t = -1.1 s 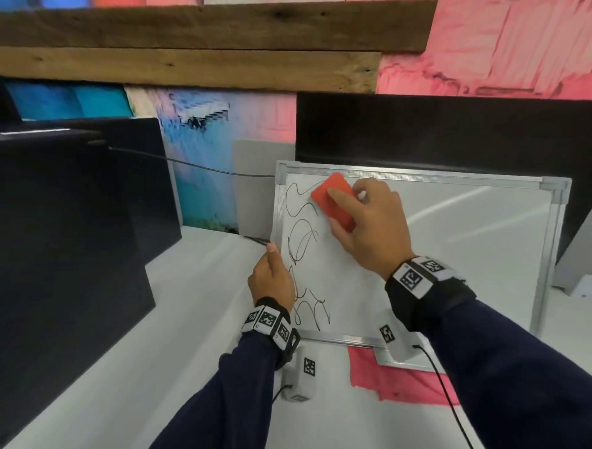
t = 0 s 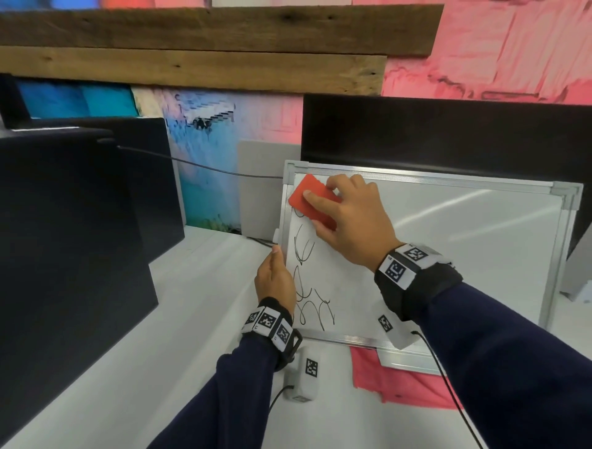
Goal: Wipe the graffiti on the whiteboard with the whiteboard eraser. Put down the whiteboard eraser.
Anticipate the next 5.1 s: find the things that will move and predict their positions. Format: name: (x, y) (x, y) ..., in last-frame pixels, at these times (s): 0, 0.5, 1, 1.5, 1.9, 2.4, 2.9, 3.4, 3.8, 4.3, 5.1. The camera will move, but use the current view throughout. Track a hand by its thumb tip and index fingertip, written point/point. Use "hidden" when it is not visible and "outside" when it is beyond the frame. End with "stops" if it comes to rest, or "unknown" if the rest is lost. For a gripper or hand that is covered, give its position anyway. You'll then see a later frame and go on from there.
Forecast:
red whiteboard eraser: (315, 201) (312, 203) (314, 245) (334, 274) (303, 311) (364, 326) (365, 316) (393, 312) (410, 321) (445, 315) outside
left hand: (274, 246)/(278, 245) (273, 248)/(277, 246) (271, 249)/(275, 249) (271, 246)/(276, 249) (276, 240)/(289, 248) (279, 243)/(282, 247) (277, 243)/(285, 248) (274, 245)/(282, 249) (276, 244)/(287, 252) (298, 231)/(283, 220) (551, 383)/(546, 373)
right hand: (315, 222)/(313, 194) (321, 221)/(306, 200) (328, 260)/(305, 238) (342, 299)/(324, 274) (307, 330)/(291, 315) (372, 348)/(349, 329) (374, 333)/(350, 317) (405, 337)/(382, 310) (422, 342)/(399, 315) (457, 346)/(450, 295) outside

